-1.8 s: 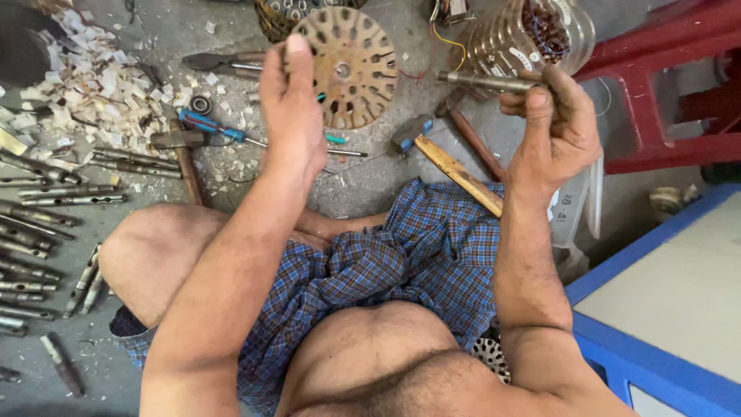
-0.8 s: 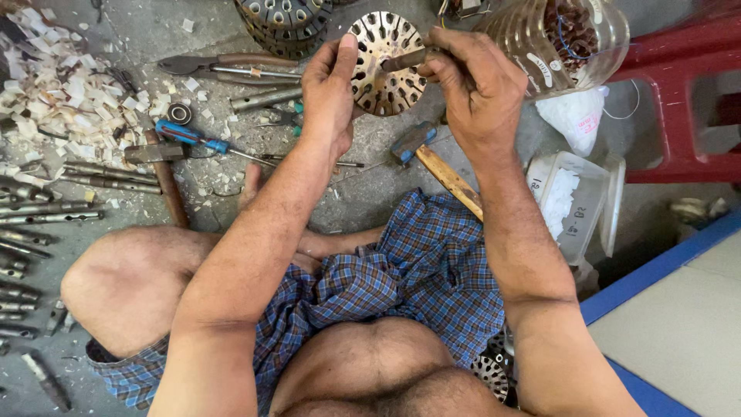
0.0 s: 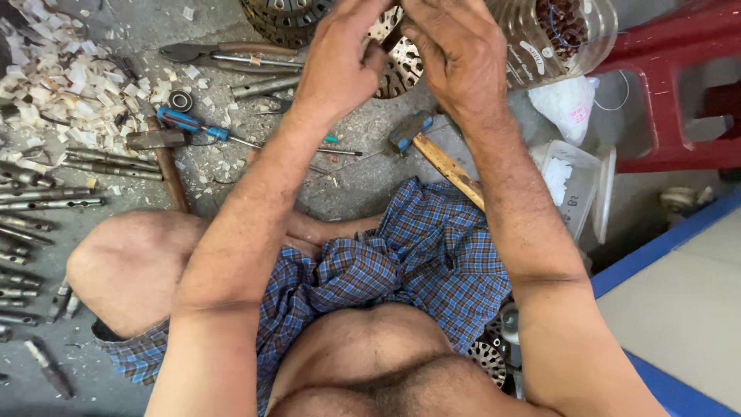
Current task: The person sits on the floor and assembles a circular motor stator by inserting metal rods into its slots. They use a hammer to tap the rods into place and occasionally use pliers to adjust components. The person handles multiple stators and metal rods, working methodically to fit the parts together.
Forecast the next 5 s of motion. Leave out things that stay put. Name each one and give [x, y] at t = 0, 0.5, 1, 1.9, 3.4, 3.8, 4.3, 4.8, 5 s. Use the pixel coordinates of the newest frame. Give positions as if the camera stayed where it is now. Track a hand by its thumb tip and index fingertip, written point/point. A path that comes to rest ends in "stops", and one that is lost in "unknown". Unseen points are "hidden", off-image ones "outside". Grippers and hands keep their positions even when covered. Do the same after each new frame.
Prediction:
brown slotted stator disc: [391, 56] [396, 65] [394, 64] [391, 63] [386, 55] [388, 47] [386, 56] [396, 71] [415, 103]
steel shaft rod: [391, 38] [410, 28] [408, 28] [403, 27] [394, 24] [394, 26] [394, 29] [397, 25] [397, 49]
blue-headed hammer with light wooden handle: [441, 162] [441, 161] [449, 172] [568, 132] [564, 61] [478, 50] [507, 27] [443, 149] [429, 168]
left hand: [373, 51]/outside [420, 42]/[409, 19] unknown
right hand: [403, 32]/outside [440, 166]/[434, 136] [442, 160]/[452, 141] [546, 50]/[535, 63] [529, 35]/[540, 12] [495, 49]/[522, 12] [493, 45]/[521, 0] [433, 161]/[448, 136] [416, 184]/[433, 146]

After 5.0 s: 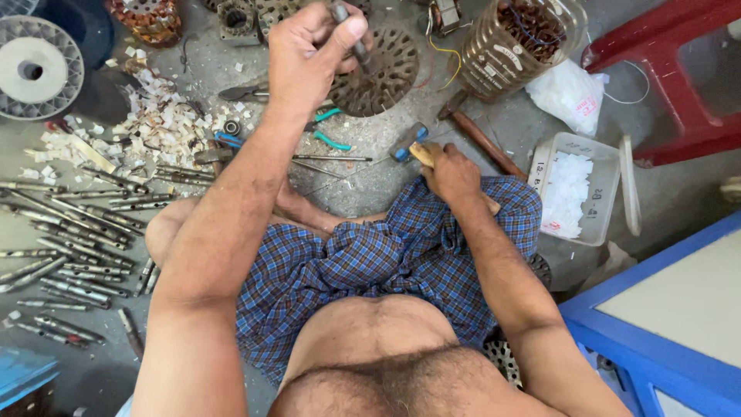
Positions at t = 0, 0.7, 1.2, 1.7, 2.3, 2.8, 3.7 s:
brown slotted stator disc: [373, 72] [434, 163] [437, 190] [426, 216] [452, 237] stops
steel shaft rod: [351, 32] [404, 120] [399, 159] [427, 229] [445, 206] [474, 210] [465, 222]
blue-headed hammer with light wooden handle: [431, 162] [440, 178] stops
left hand: [358, 29]/[359, 29] [403, 142]/[408, 124] [424, 236]/[422, 198] [408, 205]/[400, 191] [429, 248]/[433, 226] [432, 264]/[447, 258] [385, 196]/[421, 201]
right hand: [419, 175]/[430, 141] [403, 205]/[476, 122] [426, 207]/[445, 162] [451, 225]/[455, 202] [474, 251]/[475, 237] [481, 260]/[472, 216] [459, 229]/[478, 219]

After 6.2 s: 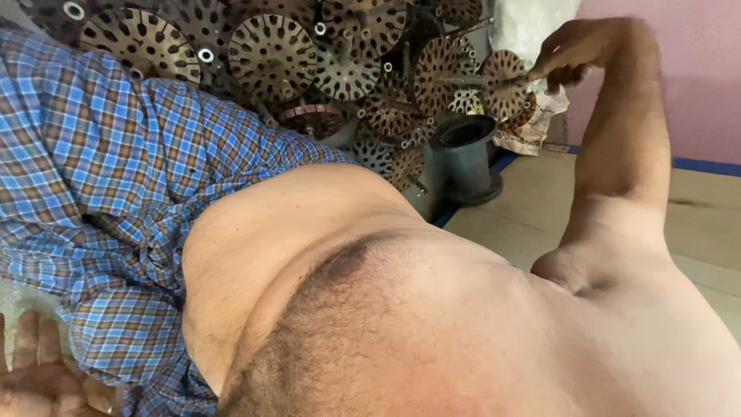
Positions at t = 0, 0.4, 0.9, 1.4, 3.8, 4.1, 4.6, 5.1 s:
brown slotted stator disc: [505, 86] [483, 106] hidden hidden hidden hidden hidden hidden
steel shaft rod: [512, 81] [495, 98] hidden hidden hidden hidden hidden hidden
right hand: [533, 75]/[544, 81] [505, 92]/[510, 92] [379, 115]/[388, 99] [276, 165]/[282, 142] unknown

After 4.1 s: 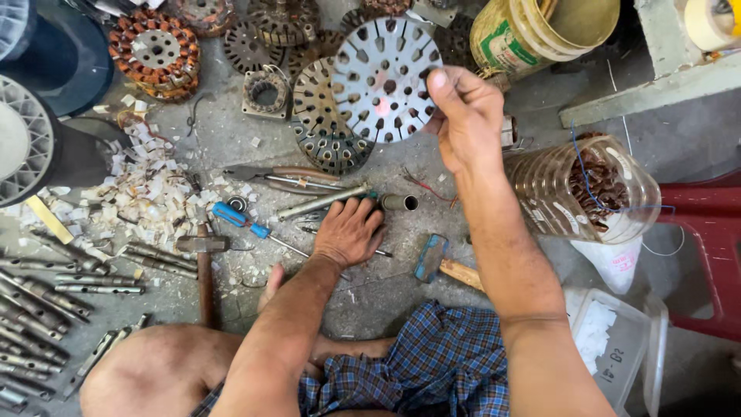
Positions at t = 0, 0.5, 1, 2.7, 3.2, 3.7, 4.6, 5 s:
grey stator disc with orange dot: [388, 81] [364, 94] [337, 118] stops
dark grey slotted stator disc: hidden hidden hidden hidden hidden hidden [382, 266] [330, 311]
left hand: [382, 232]/[376, 217] [384, 229]/[377, 217] [384, 230]/[377, 216] [386, 233]/[379, 216] [387, 240]/[380, 224] [387, 242]/[382, 224] [326, 272]/[335, 244] [264, 283]/[299, 263]
right hand: [440, 72]/[429, 75] [405, 85]/[399, 88] [349, 174]/[350, 64] unknown

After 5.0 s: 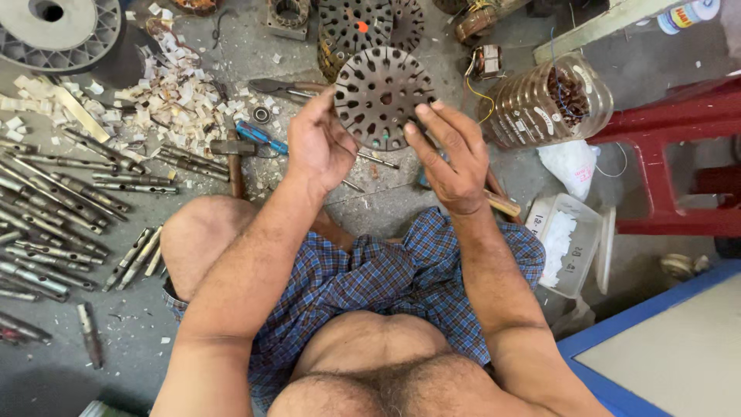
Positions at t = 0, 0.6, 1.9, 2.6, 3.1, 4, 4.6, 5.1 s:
dark grey slotted stator disc: [384, 98] [396, 112] [384, 102] [385, 106] [390, 127] [393, 147] [381, 153] [393, 149]
left hand: [331, 83]/[354, 76] [365, 101]/[367, 94] [372, 108]/[369, 103] [368, 105]/[365, 97] [376, 115]/[370, 111] [372, 110]/[356, 102] [376, 107]/[355, 97] [385, 106]/[360, 92]
right hand: [420, 137]/[406, 125] [409, 136]/[434, 98] [390, 112]/[393, 109] [402, 115]/[409, 98] [399, 120]/[411, 110] [478, 131]/[487, 125] [385, 141]/[385, 138] [431, 142]/[443, 126]

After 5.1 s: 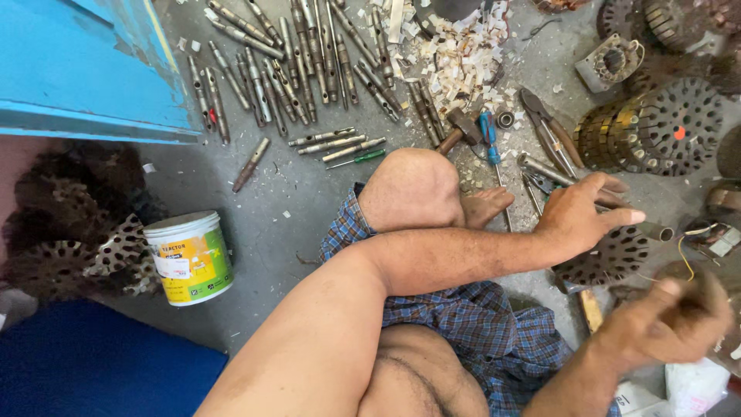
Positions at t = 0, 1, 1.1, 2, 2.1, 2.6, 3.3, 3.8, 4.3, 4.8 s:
blue-headed hammer with light wooden handle: [589, 308] [589, 308] [589, 308] [589, 308] [589, 308] [583, 309] [614, 334] [695, 389] [688, 344] [670, 336]
dark grey slotted stator disc: [602, 253] [638, 262] [633, 253] [640, 246] [634, 250] [613, 235] [594, 265] [606, 283] [593, 281] [593, 280]
left hand: [641, 218]/[619, 187] [671, 252]/[637, 210] [662, 239]/[640, 216] [647, 254]/[646, 208] [645, 251]/[636, 212] [621, 227]/[607, 212] [599, 261]/[592, 257] [585, 289]/[613, 295] [559, 301]/[604, 258] [561, 300]/[605, 255]
right hand: [666, 283]/[692, 281] [702, 284]/[703, 278] [722, 289]/[724, 286] [638, 264]/[673, 248] [633, 262]/[664, 248] [559, 318]/[585, 305] [585, 329]/[607, 324] [664, 363]/[678, 372] [655, 333]/[674, 329] [626, 314]/[646, 309]

